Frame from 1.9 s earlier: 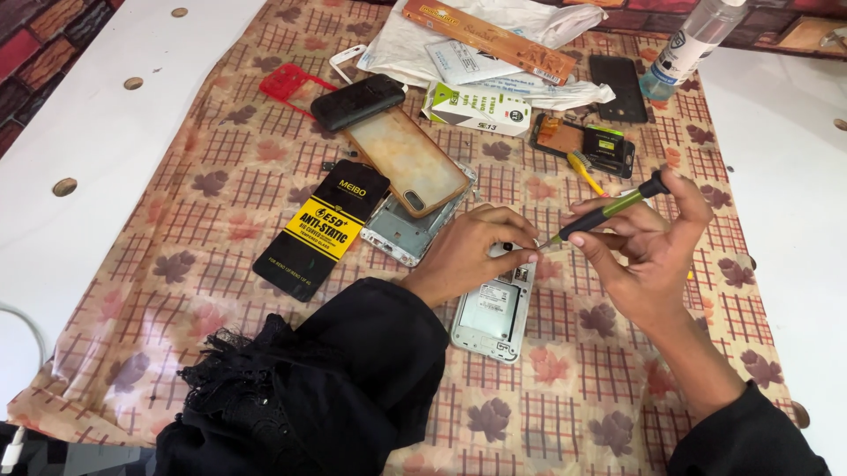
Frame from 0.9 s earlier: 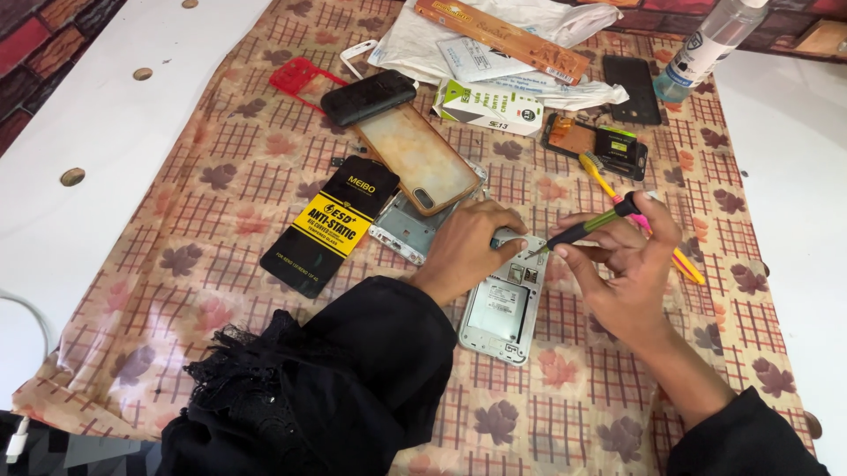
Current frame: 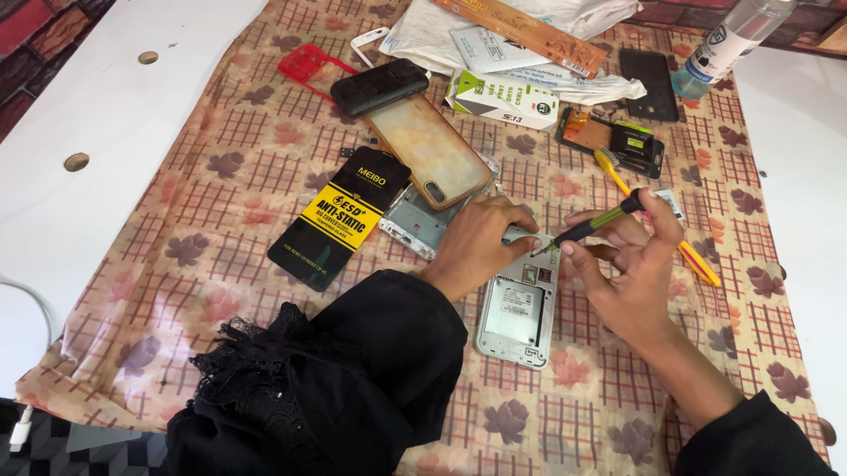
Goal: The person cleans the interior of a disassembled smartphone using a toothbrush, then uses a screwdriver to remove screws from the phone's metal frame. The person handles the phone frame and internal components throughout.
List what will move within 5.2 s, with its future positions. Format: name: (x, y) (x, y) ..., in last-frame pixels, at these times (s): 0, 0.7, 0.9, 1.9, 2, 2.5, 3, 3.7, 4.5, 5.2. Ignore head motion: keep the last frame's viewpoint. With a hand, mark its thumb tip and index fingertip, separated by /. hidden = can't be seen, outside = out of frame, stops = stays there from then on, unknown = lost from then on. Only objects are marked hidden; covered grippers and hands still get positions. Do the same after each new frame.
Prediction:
black and green screwdriver: (592, 225) (569, 230) (580, 229) (571, 232) (567, 230) (574, 226) (645, 225) (638, 224) (656, 230) (657, 232)
left hand: (536, 246)/(530, 229) (533, 245)/(530, 230) (533, 244)/(530, 228) (534, 245)/(529, 229) (533, 245)/(530, 229) (533, 244)/(527, 228) (533, 245)/(528, 231) (536, 245)/(530, 231) (563, 278)/(572, 263) (564, 277)/(575, 255)
right hand: (570, 246)/(640, 189) (560, 248)/(597, 204) (562, 240)/(620, 196) (558, 254)/(608, 209) (557, 256)/(593, 200) (550, 247)/(609, 199) (624, 258)/(669, 175) (623, 264)/(655, 181) (616, 246)/(712, 206) (622, 246)/(729, 209)

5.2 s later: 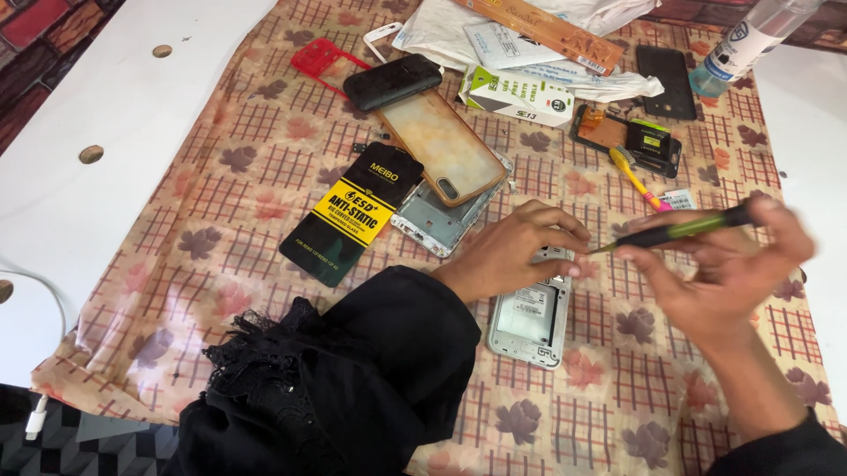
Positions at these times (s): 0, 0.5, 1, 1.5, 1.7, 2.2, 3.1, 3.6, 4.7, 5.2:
black and green screwdriver: (672, 233) (630, 282) (608, 306) (598, 304) (597, 304) (595, 306) (657, 244) (658, 240) (596, 298) (606, 305)
silver smartphone with open back: (532, 300) (536, 303) (534, 289) stops
left hand: (574, 277)/(586, 255) (566, 275)/(578, 252) (560, 261)/(564, 241) (555, 251)/(559, 235) (555, 251)/(559, 235) (557, 251)/(560, 235) (576, 274)/(582, 260) (575, 281)/(582, 271) (582, 259)/(585, 250) (574, 245)/(573, 239)
right hand: (635, 247)/(749, 210) (607, 307)/(680, 231) (592, 342)/(635, 267) (585, 330)/(620, 267) (585, 331)/(619, 264) (582, 335)/(613, 273) (625, 264)/(719, 219) (626, 263)/(713, 212) (582, 334)/(622, 256) (609, 321)/(645, 267)

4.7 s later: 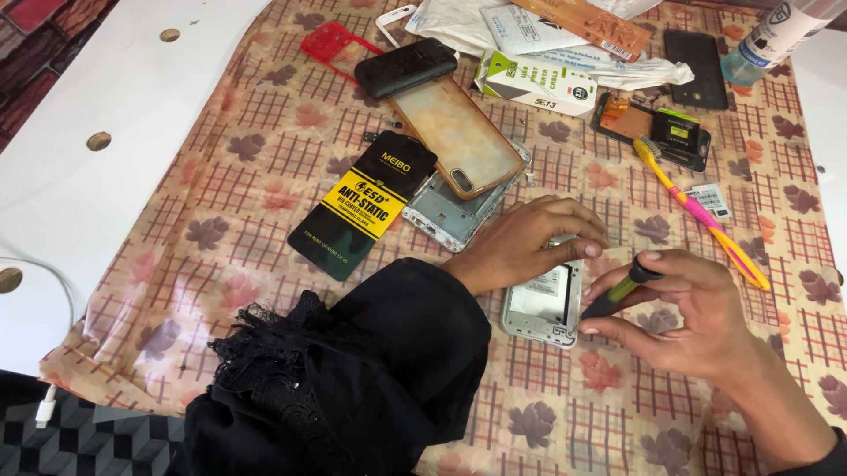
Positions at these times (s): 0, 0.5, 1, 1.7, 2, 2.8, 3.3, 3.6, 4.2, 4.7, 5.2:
black and green screwdriver: (613, 296) (624, 304) (622, 308) (614, 314) (617, 325) (613, 312) (608, 313) (613, 320) (611, 316) (605, 309) (600, 310)
left hand: (599, 255)/(602, 245) (591, 240)/(589, 235) (590, 230)/(576, 240) stops
right hand: (597, 332)/(642, 253) (626, 320)/(666, 266) (632, 329)/(672, 276) (611, 353)/(634, 274) (614, 358)/(638, 293) (628, 359)/(653, 291) (609, 341)/(629, 277) (617, 349)/(650, 308) (599, 350)/(633, 281) (617, 337)/(645, 288) (607, 336)/(618, 281)

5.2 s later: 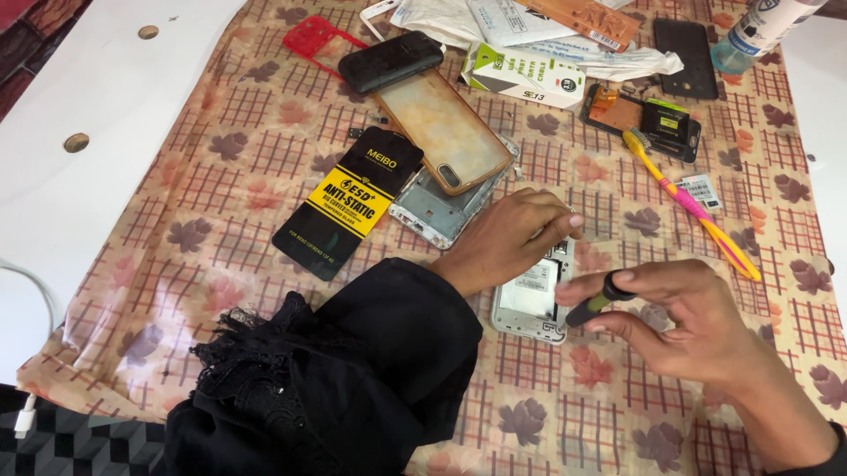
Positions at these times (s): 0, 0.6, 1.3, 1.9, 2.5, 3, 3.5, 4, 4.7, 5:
black and green screwdriver: (593, 304) (601, 300) (634, 230) (630, 229) (620, 233) (607, 226) stops
silver smartphone with open back: (535, 276) (537, 274) (535, 299) (544, 306) stops
left hand: (579, 223)/(567, 235) (560, 194)/(546, 200) (557, 248)/(551, 227) (567, 253)/(552, 234) (566, 252)/(551, 236) (558, 249)/(547, 235) (557, 250)/(547, 234) (557, 248)/(547, 234) stops
right hand: (600, 329)/(610, 274) (584, 337)/(628, 267) (616, 246)/(695, 201) (614, 244)/(689, 196) (602, 250)/(675, 203) (595, 246)/(655, 193) (602, 251)/(659, 202) stops

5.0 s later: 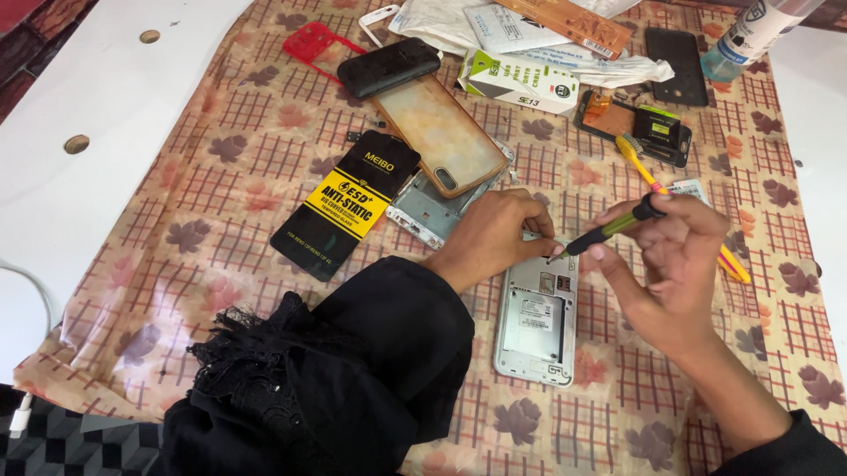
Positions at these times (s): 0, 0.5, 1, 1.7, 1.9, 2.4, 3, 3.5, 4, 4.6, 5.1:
black and green screwdriver: (606, 230) (624, 232) (613, 232) (611, 229) (606, 226) (613, 232) (611, 232) (637, 228) (671, 197) (692, 187) (705, 180)
right hand: (597, 250)/(656, 202) (607, 247)/(675, 208) (599, 252)/(663, 202) (601, 244)/(666, 199) (603, 247)/(661, 199) (605, 248)/(671, 202) (594, 255)/(659, 205) (616, 239)/(694, 202) (623, 211)/(657, 169) (620, 231)/(669, 189) (619, 220)/(679, 182)

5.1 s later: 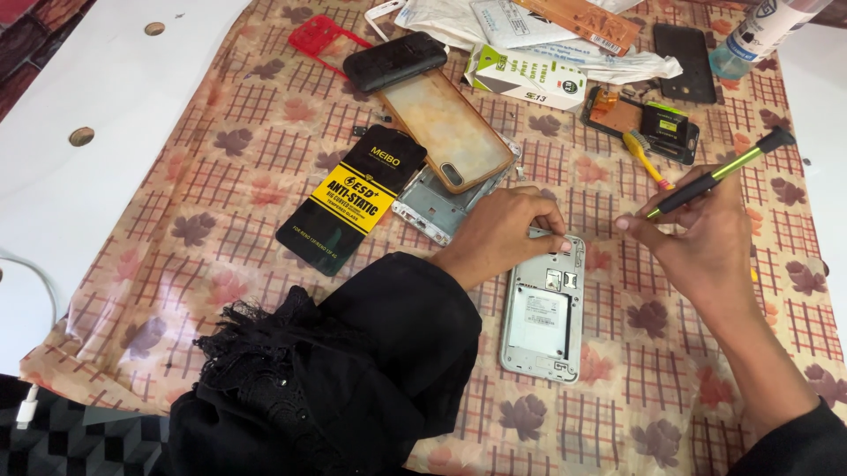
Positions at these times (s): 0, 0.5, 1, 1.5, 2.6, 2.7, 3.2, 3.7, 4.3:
black and green screwdriver: (711, 178) (700, 183) (703, 177) (718, 177) (683, 212) (674, 226) (623, 269) (596, 291) (595, 296)
silver smartphone with open back: (543, 304) (543, 304) (542, 304) (543, 304) (544, 306) (544, 305) (548, 274) stops
left hand: (566, 250)/(554, 236) (565, 249)/(555, 237) (564, 249)/(554, 238) (564, 248)/(554, 237) (554, 300)/(559, 238) (553, 295)/(554, 240) (561, 259)/(559, 219) stops
right hand: (624, 219)/(684, 180) (637, 212)/(681, 188) (643, 208)/(685, 194) (626, 231)/(691, 189) (649, 217)/(737, 163) (640, 231)/(721, 191) (591, 306)/(668, 232) (571, 329)/(633, 260) (567, 331)/(631, 265)

